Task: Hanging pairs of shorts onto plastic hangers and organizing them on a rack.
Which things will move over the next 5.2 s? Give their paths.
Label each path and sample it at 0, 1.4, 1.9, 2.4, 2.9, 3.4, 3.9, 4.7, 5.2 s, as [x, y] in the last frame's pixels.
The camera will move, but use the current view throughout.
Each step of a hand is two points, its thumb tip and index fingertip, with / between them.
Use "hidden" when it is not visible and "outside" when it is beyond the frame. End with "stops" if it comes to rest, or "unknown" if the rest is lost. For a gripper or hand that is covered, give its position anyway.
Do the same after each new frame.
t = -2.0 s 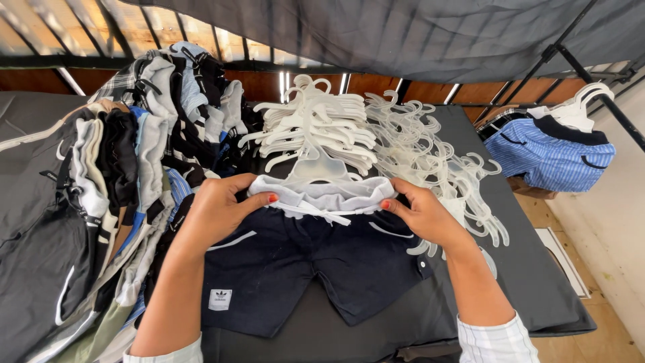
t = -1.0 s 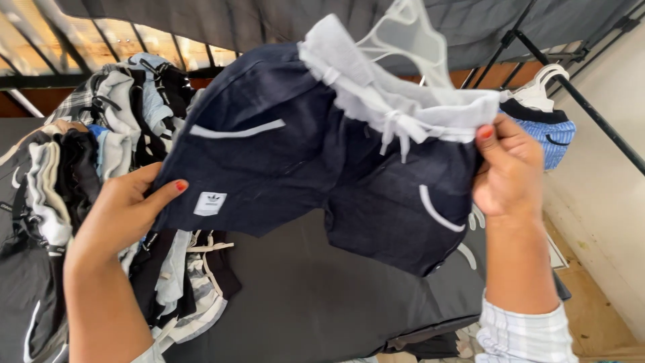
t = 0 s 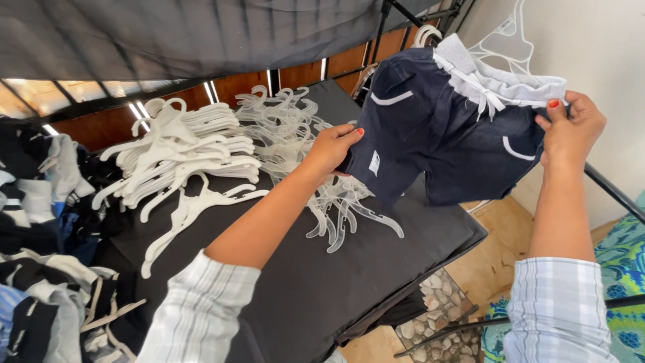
navy shorts with white waistband on a clear hanger: [453, 126] [452, 139] [450, 139] [461, 139] [457, 139] [457, 139] [457, 139] [441, 125] [417, 98]
clear plastic hanger: hidden [342, 181] [342, 181] [342, 181] [349, 179] [422, 158] [446, 147] [431, 89] [409, 63]
left hand: [361, 130]/[365, 133] [409, 238]/[417, 221] [409, 236]/[415, 218] [410, 229]/[415, 210] [401, 230]/[410, 215] [376, 232]/[384, 214] stops
right hand: [552, 100]/[558, 95] [501, 139]/[509, 134] [499, 143]/[500, 136] [466, 132]/[488, 126] [371, 206]/[372, 203] [412, 197]/[412, 181] [451, 188]/[461, 170] [438, 120]/[442, 107] [422, 91]/[424, 72]

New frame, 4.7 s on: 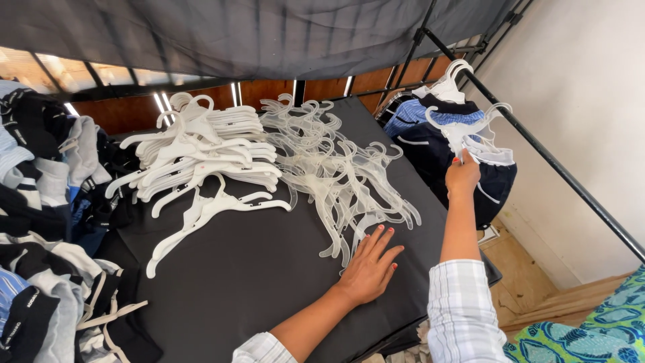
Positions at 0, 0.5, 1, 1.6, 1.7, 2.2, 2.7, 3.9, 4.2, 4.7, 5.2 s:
navy shorts with white waistband on a clear hanger: [466, 169] [443, 139] [431, 129] [419, 144] stops
clear plastic hanger: [459, 133] [439, 106] [428, 95] [425, 116] [420, 116] [378, 152] [354, 182] [327, 193] [327, 193] hidden hidden
black shorts with white waistband and pocket trim: hidden hidden hidden hidden hidden outside outside outside outside outside [188, 327]
left hand: [393, 264]/[401, 248] [394, 261]/[402, 246] [393, 262]/[400, 247] [389, 264]/[402, 255] [385, 265]/[399, 256] [281, 263]/[291, 249] [231, 291]/[238, 272] outside outside [78, 325]/[74, 304] [229, 257]/[218, 230]
right hand: [461, 163]/[465, 151] [447, 133]/[451, 115] [439, 122]/[439, 106] [432, 156]/[436, 139] [419, 160]/[429, 143] [376, 189]/[373, 178] [355, 211]/[362, 198] [250, 242]/[240, 243] [259, 235]/[250, 235] [267, 228]/[259, 225] [291, 214]/[285, 209]

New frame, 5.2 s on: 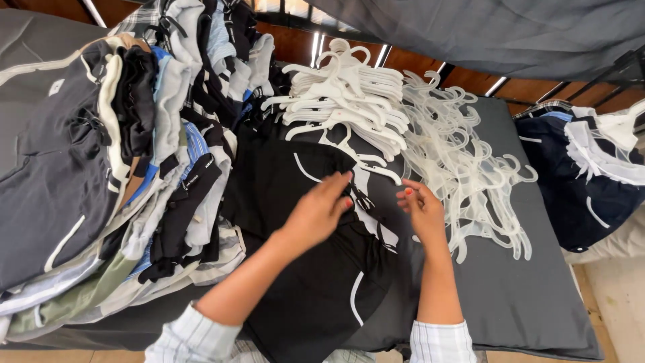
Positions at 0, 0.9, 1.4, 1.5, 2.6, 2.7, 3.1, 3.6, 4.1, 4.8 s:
black shorts with white waistband and pocket trim: [307, 242] [328, 239] [391, 247] [364, 261] [332, 247] stops
left hand: [350, 201]/[349, 175] [332, 150]/[330, 142] [304, 173]/[301, 169] [295, 163]/[287, 168] [314, 241]/[307, 206] [311, 233]/[299, 199] [333, 242]/[332, 202] [330, 249]/[319, 216] [303, 282]/[301, 241] [308, 290]/[310, 256]
right hand: [409, 189]/[403, 182] [407, 219]/[418, 210] [514, 203]/[542, 184] [513, 196]/[545, 171] [360, 231]/[362, 204] [361, 228]/[368, 201] [337, 234]/[339, 202] [349, 243]/[358, 213] [370, 266]/[374, 232] [368, 278]/[369, 248]

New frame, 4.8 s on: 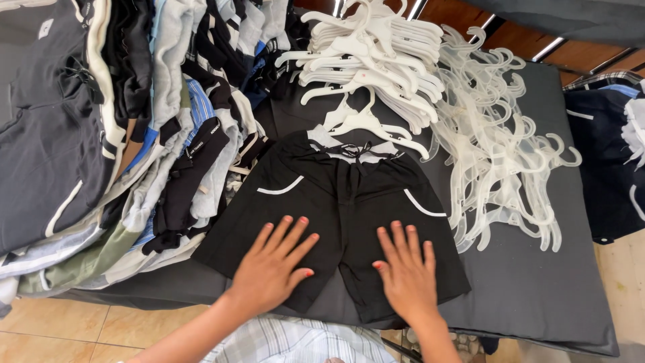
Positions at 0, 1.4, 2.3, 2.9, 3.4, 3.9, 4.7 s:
black shorts with white waistband and pocket trim: [341, 224] [341, 224] [344, 227] [352, 233] [322, 222] stops
left hand: [313, 272]/[317, 236] [339, 227]/[341, 179] [341, 230]/[341, 181] [353, 195]/[352, 166] [294, 196]/[293, 170] [322, 200]/[317, 162] [336, 194]/[336, 154]
right hand: [377, 261]/[381, 229] [372, 230]/[379, 201] [451, 254]/[457, 252] [420, 237]/[419, 226] [299, 245]/[286, 232] [329, 180]/[345, 151] [337, 187]/[350, 161]

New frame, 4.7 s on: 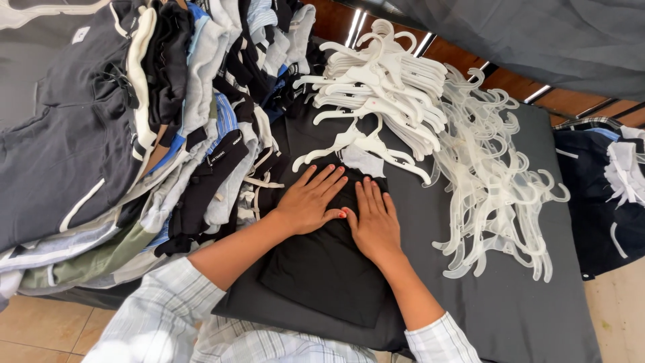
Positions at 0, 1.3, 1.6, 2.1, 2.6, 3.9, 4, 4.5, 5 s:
black shorts with white waistband and pocket trim: [331, 242] [331, 242] [331, 242] [331, 242] [331, 242] [343, 250] [369, 244] [360, 250] [355, 249]
left hand: [344, 216]/[347, 178] [326, 304]/[326, 243] [308, 295]/[313, 247] [303, 303]/[333, 240] [336, 234]/[330, 196] [399, 205]/[371, 207] [413, 204]/[387, 205] [332, 222]/[346, 181] [353, 232]/[353, 197]
right hand: [346, 209]/[359, 185] [318, 275]/[329, 240] [339, 288]/[352, 251] [350, 241]/[367, 210] [342, 239]/[351, 211] [372, 305]/[380, 269] [394, 310]/[404, 273] [332, 321]/[323, 287] [356, 214]/[356, 189]

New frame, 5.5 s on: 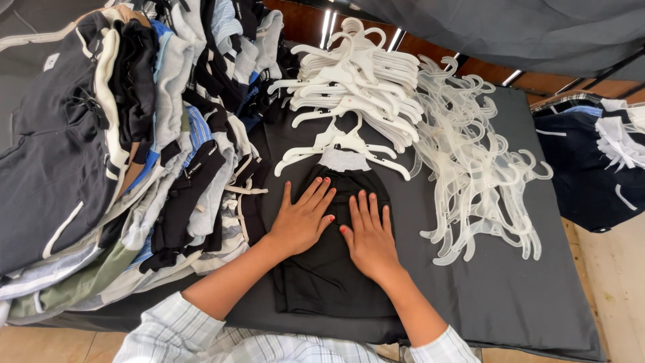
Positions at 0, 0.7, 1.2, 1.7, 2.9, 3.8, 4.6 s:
left hand: [333, 216]/[334, 189] [340, 307]/[326, 244] [333, 274]/[331, 233] [307, 284]/[311, 247] [346, 236]/[341, 187] [323, 273]/[323, 234] [338, 278]/[302, 285]
right hand: [342, 226]/[352, 199] [327, 270]/[334, 237] [331, 254]/[337, 221] [365, 259]/[378, 228] [341, 210]/[347, 182] [351, 254]/[357, 221] [385, 262]/[408, 234]

